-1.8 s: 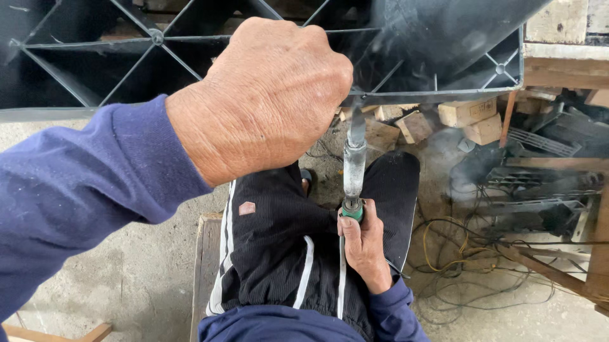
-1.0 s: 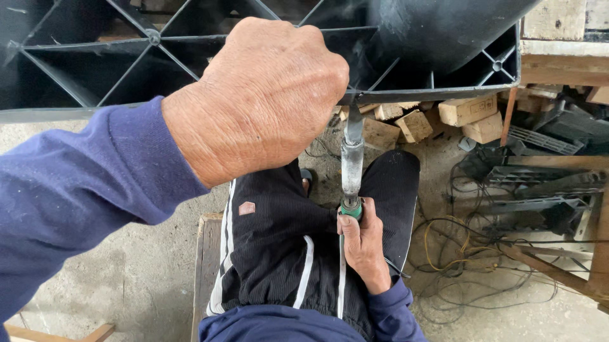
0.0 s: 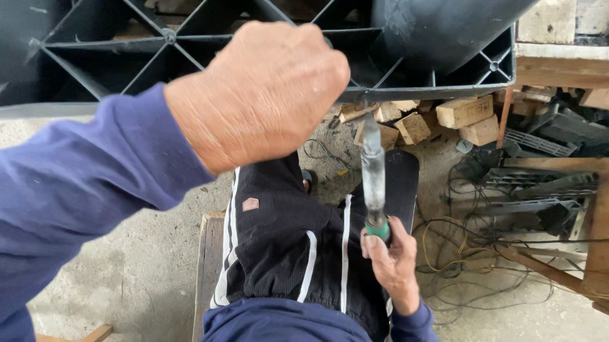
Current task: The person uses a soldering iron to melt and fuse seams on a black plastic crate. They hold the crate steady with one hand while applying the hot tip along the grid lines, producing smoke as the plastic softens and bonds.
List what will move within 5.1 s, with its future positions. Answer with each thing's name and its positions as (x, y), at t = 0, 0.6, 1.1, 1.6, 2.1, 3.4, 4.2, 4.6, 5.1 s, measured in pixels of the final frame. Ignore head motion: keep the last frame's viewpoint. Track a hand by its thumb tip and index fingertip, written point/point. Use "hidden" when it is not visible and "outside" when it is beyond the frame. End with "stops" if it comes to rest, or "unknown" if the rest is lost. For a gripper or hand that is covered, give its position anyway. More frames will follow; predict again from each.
soldering iron with green and black handle: (375, 195) (409, 187) (417, 177) (419, 174) (420, 177) (424, 180) (427, 183) (423, 185) (418, 182)
black plastic grid crate: (209, 48) (184, 43) (189, 43) (188, 43) (203, 36) (199, 44) stops
left hand: (310, 93)/(310, 86) (307, 85)/(307, 74) (310, 90)/(305, 78) (321, 92)/(316, 78) (320, 91)/(318, 80) (321, 100)/(322, 84) (325, 97)/(322, 86) (328, 101)/(328, 88) (324, 95)/(323, 86)
right hand: (368, 236)/(369, 229) (420, 219)/(444, 197) (429, 212)/(454, 187) (431, 205)/(458, 180) (435, 210)/(462, 182) (438, 213)/(464, 194) (441, 217)/(473, 192) (430, 214)/(464, 190) (425, 215)/(458, 193)

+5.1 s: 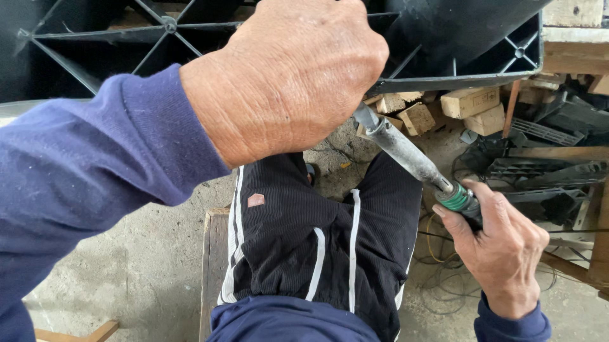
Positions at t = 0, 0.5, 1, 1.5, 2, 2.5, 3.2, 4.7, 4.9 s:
soldering iron with green and black handle: (428, 173) (428, 180) (431, 177) (443, 170) (443, 166) (444, 165) (398, 187) (411, 169) (398, 186)
black plastic grid crate: (205, 32) (200, 33) (200, 32) (200, 34) (199, 35) (198, 36) (177, 35) (177, 35) (194, 55)
left hand: (335, 85)/(333, 75) (327, 90)/(323, 75) (329, 89)/(324, 74) (335, 84)/(330, 75) (336, 88)/(334, 78) (334, 86)/(333, 78) (318, 85)/(312, 63) (281, 53)/(287, 43) (190, 9)/(184, 2)
right hand: (436, 205)/(469, 182) (437, 210)/(465, 192) (441, 206)/(469, 188) (457, 201)/(491, 179) (458, 197)/(491, 173) (457, 198)/(489, 171) (402, 218)/(424, 197) (423, 203)/(441, 183) (396, 225)/(397, 210)

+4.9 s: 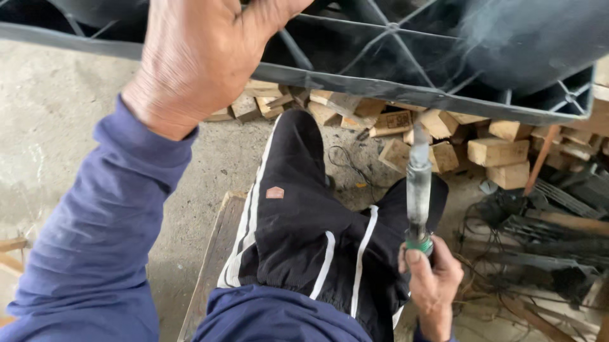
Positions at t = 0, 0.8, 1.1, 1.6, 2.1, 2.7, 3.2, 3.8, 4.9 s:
soldering iron with green and black handle: (418, 209) (406, 229) (405, 224) (407, 216) (374, 198) (377, 190) (361, 193) (350, 204) (348, 210)
black plastic grid crate: (290, 48) outside outside outside outside outside outside outside outside
left hand: (292, 9)/(283, 3) (353, 62)/(322, 60) (369, 63)/(339, 64) (380, 83)/(378, 30) (440, 49)/(434, 41) (431, 61)/(433, 48) (439, 45)/(440, 37) (409, 79)/(402, 57) (405, 76)/(418, 57)
right hand: (410, 245)/(412, 232) (381, 266)/(377, 248) (375, 259)/(374, 239) (367, 251)/(388, 231) (361, 243)/(383, 225) (364, 238)/(397, 211) (340, 253)/(374, 216) (338, 264)/(360, 213) (336, 271)/(348, 229)

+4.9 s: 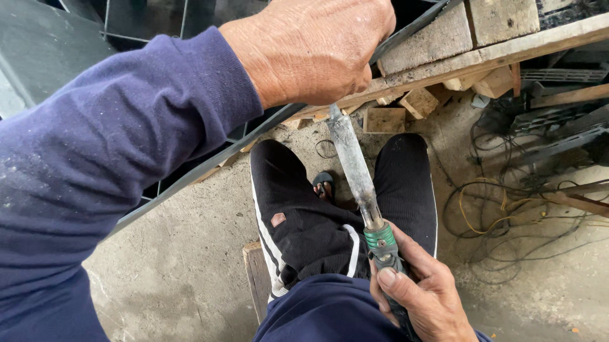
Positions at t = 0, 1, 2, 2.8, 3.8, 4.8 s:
soldering iron with green and black handle: (369, 209) (370, 214) (374, 217) (376, 225) stops
left hand: (355, 66)/(358, 43) (356, 63)/(364, 53) (360, 73)/(365, 58) (374, 60)/(373, 52) (373, 67)/(371, 59) (377, 52)/(375, 49)
right hand: (383, 274)/(379, 225) (387, 282)/(380, 231) (399, 284)/(383, 235) (394, 298)/(389, 245) (395, 301)/(398, 245) (387, 298)/(396, 245)

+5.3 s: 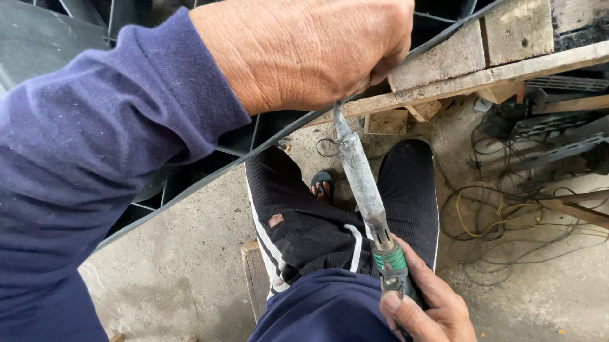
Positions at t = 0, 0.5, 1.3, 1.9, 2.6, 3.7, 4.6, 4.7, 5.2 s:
soldering iron with green and black handle: (377, 224) (373, 221) (383, 230) (387, 224) (388, 226) (387, 231) (388, 225) (388, 223) (407, 221)
black plastic grid crate: (147, 13) (161, 13) (162, 16) (165, 16) (163, 18) (123, 30) (118, 30) (118, 29) (124, 31)
left hand: (381, 61)/(374, 59) (359, 72)/(353, 53) (380, 62)/(379, 55) (377, 69)/(371, 58) (381, 68)/(371, 54) (390, 84)/(368, 69) (380, 92)/(366, 77) (380, 92)/(367, 75) (383, 91)/(369, 70)
right hand: (386, 299)/(393, 247) (382, 293)/(388, 240) (397, 301)/(396, 245) (411, 295)/(401, 244) (413, 297)/(399, 245) (412, 306)/(398, 249) (422, 290)/(398, 244) (421, 287)/(398, 242) (440, 288)/(423, 238)

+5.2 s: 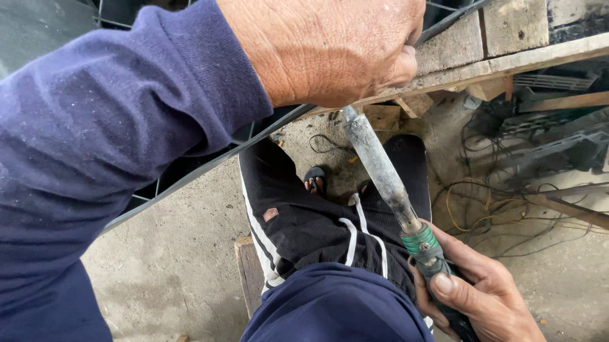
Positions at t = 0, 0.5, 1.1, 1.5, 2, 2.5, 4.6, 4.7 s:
soldering iron with green and black handle: (404, 214) (405, 218) (386, 208) (398, 213) (399, 211) (380, 210) (410, 196) (412, 195)
black plastic grid crate: (119, 14) (106, 25) (109, 30) (103, 47) (118, 43) (243, 83) hidden (145, 2)
left hand: (384, 80)/(369, 60) (398, 73)/(379, 51) (393, 62)/(379, 40) (351, 52)/(344, 35) (355, 34)/(350, 13) (345, 47)/(332, 37) unknown
right hand: (438, 279)/(420, 231) (439, 285)/(418, 235) (415, 270)/(395, 226) (407, 273)/(404, 225) (404, 269)/(403, 222) (387, 270)/(387, 221) (400, 253)/(403, 209) (403, 253)/(407, 208)

